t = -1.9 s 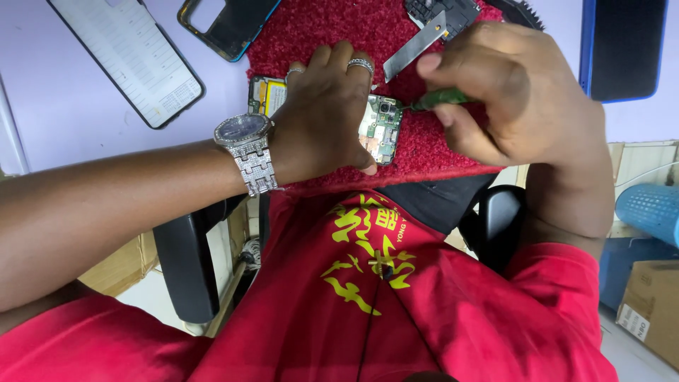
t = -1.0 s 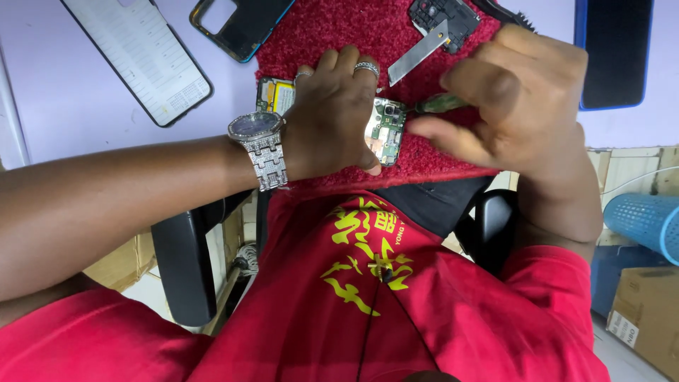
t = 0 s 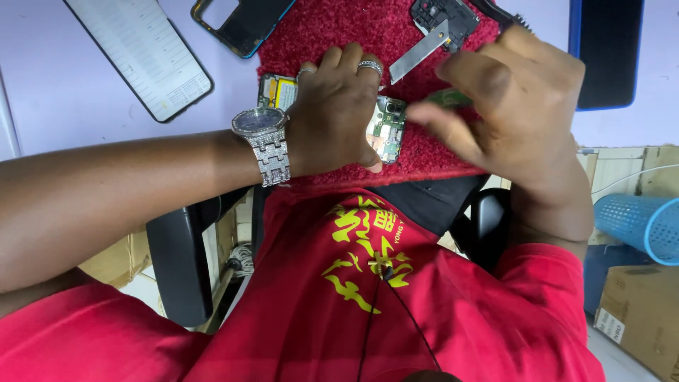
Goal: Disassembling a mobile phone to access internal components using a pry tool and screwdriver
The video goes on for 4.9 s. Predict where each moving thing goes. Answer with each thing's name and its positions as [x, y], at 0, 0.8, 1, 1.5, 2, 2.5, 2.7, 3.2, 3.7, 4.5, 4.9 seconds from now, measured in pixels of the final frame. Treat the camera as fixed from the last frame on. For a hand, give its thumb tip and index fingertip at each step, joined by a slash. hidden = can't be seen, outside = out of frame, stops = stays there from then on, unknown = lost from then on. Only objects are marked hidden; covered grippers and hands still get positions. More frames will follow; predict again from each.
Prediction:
green-handled screwdriver: [448, 99] [442, 98] [425, 105] [445, 97] [428, 104] [446, 104] [457, 102] [453, 119] [444, 140] [453, 131] hidden
left hand: [377, 179]/[368, 90] [378, 178]/[371, 87] [378, 179]/[371, 86] [380, 176]/[369, 89] [378, 178]/[370, 88] [374, 171]/[377, 84] [384, 145]/[377, 91] [382, 103]/[375, 98] [383, 101]/[378, 99] [386, 103]/[379, 102] [380, 110]/[375, 96]
right hand: [423, 98]/[446, 71] [451, 108]/[435, 63] [432, 103]/[439, 81] [459, 98]/[452, 71] [433, 102]/[453, 92] [461, 96]/[465, 87] [474, 88]/[476, 80] [471, 100]/[468, 99] [455, 126]/[450, 116] [470, 112]/[462, 103] [425, 153]/[424, 149]

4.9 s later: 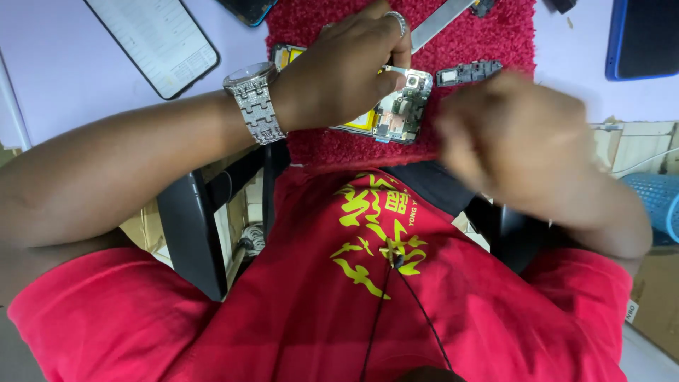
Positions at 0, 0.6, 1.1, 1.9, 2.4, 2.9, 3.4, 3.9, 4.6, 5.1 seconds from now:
green phone circuit board: [403, 105] [401, 108] [401, 109] [401, 109] [407, 106] [407, 104] [415, 118] [424, 116] [417, 110] [463, 89]
SIM card tray: hidden hidden hidden [474, 63] [478, 41] [484, 42] stops
small black camera module: [413, 81] [412, 83] [412, 84] [411, 83] [421, 82] [415, 78] [433, 104] [447, 104] [437, 97] [489, 72]
left hand: [398, 81]/[393, 65] [400, 75]/[393, 72] [400, 77]/[393, 71] [400, 79]/[397, 78] [412, 75]/[415, 74] [404, 70]/[411, 67] [412, 84]/[423, 80] [385, 144]/[373, 126] [380, 143]/[369, 139] [380, 159]/[382, 81]
right hand: [448, 127]/[446, 123] [387, 151]/[390, 151] [383, 149]/[389, 154] [469, 87]/[483, 119] [473, 55]/[489, 68] [433, 121]/[440, 109] [416, 142]/[414, 139] [418, 136]/[427, 154] [411, 143]/[409, 132] [468, 107]/[465, 110]

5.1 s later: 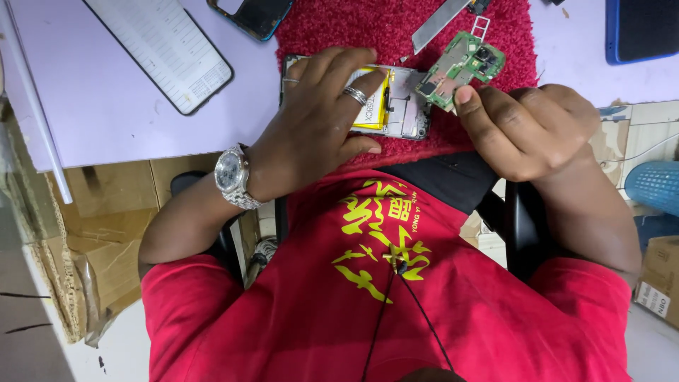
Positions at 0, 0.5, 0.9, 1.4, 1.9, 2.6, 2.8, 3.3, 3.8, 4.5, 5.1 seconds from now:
green phone circuit board: [460, 72] [470, 52] [458, 59] [463, 57] [460, 79] [420, 14] [425, 8] [447, 52] [440, 39] [428, 39] [433, 42]
opened phone body with yellow-edged battery: [355, 98] [352, 106] [342, 108] [349, 112] stops
small black camera module: [484, 54] [492, 36] [477, 42] [483, 40] [484, 58] outside outside hidden hidden hidden hidden
left hand: [385, 151]/[381, 74] [361, 155]/[370, 70] [378, 121]/[374, 104] [400, 101]/[380, 124] [411, 45]/[379, 41] [425, 13]/[417, 4] [429, 21]/outside [439, 42]/[439, 38] [422, 40]/[431, 25] [427, 27]/[427, 18] [427, 28]/[429, 25]
right hand: [466, 90]/[464, 93] [477, 72]/[474, 74] [465, 77]/[464, 80] [467, 75]/[469, 78] [463, 104]/[460, 111] [447, 52]/[478, 15] [442, 59]/outside outside [460, 31]/[474, 22] [448, 39]/[446, 30] [463, 33]/[458, 39]

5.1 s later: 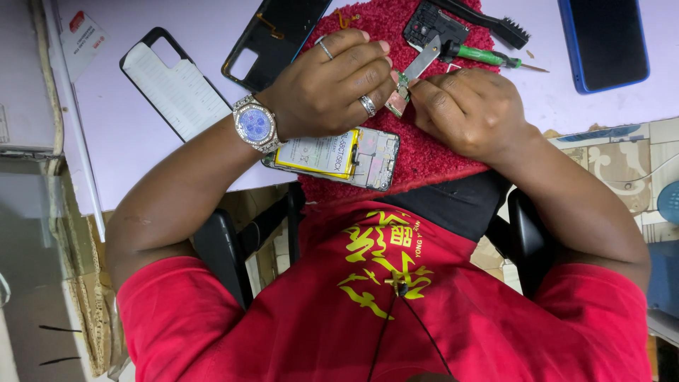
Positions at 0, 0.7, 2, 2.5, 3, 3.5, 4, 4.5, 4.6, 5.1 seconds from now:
green phone circuit board: [398, 93] [399, 90] [410, 90] [409, 89] [406, 93] [408, 87] [409, 85] [408, 99] stops
left hand: [387, 85]/[392, 81] [391, 81]/[391, 81] [388, 103]/[396, 92] [394, 109]/[397, 95] [399, 104]/[400, 95] [394, 102]/[396, 87] [390, 102]/[394, 87] [390, 126]/[398, 98] [392, 125]/[398, 98] [390, 132]/[399, 105]
right hand: [424, 84]/[422, 88] [424, 81]/[424, 78] [426, 77]/[432, 73] [415, 83]/[421, 81] [415, 80]/[420, 82] [424, 74]/[430, 73] [435, 70]/[436, 60] [415, 80]/[426, 76] [415, 85]/[424, 78] [417, 85]/[419, 84]

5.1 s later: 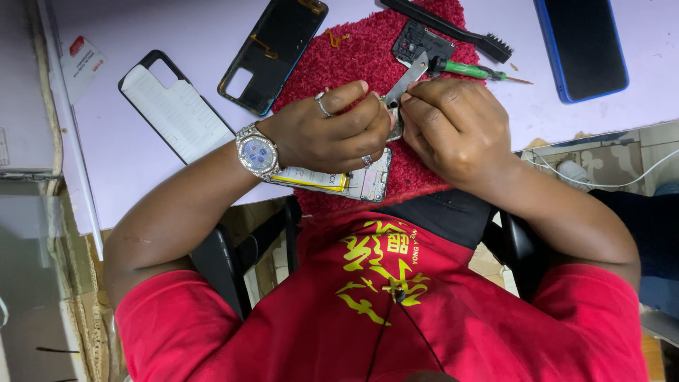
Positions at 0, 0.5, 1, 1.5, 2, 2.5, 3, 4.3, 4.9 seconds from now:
green phone circuit board: [394, 119] [394, 119] [392, 119] [392, 119] [394, 116] [400, 114] [403, 111] [392, 105] [399, 125]
left hand: [379, 146]/[388, 120] [380, 142]/[388, 117] [381, 140]/[388, 117] [382, 141]/[388, 120] [380, 133]/[386, 116] [377, 151]/[383, 122] [380, 132]/[383, 111] [388, 99]/[390, 89] [384, 113]/[390, 99]
right hand: [403, 101]/[405, 101] [401, 100]/[407, 104] [399, 104]/[406, 102] [398, 104]/[407, 104] [407, 100]/[410, 98] [401, 111]/[412, 74] [420, 98]/[422, 75] [406, 109]/[401, 88] [407, 115]/[403, 91]

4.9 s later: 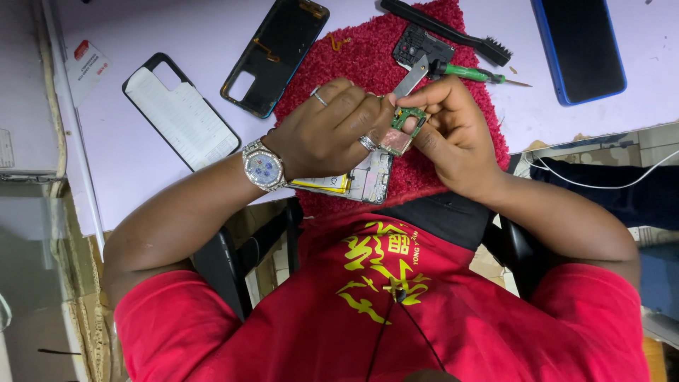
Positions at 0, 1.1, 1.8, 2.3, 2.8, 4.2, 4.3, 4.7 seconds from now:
green phone circuit board: [402, 129] [398, 118] [398, 120] [402, 134] [404, 137] [364, 69] [366, 69] [383, 89]
left hand: [388, 118]/[393, 103] [393, 116]/[391, 114] [390, 120]/[391, 106] [386, 123]/[394, 106] [384, 131]/[394, 109] [376, 84]/[382, 81] [376, 85]/[383, 77] [385, 109]/[400, 102]
right hand: [410, 119]/[406, 95] [406, 126]/[402, 101] [407, 114]/[404, 116] [410, 129]/[409, 119] [411, 131]/[409, 120] [404, 117]/[403, 117] [408, 117]/[404, 114] [405, 109]/[419, 80]

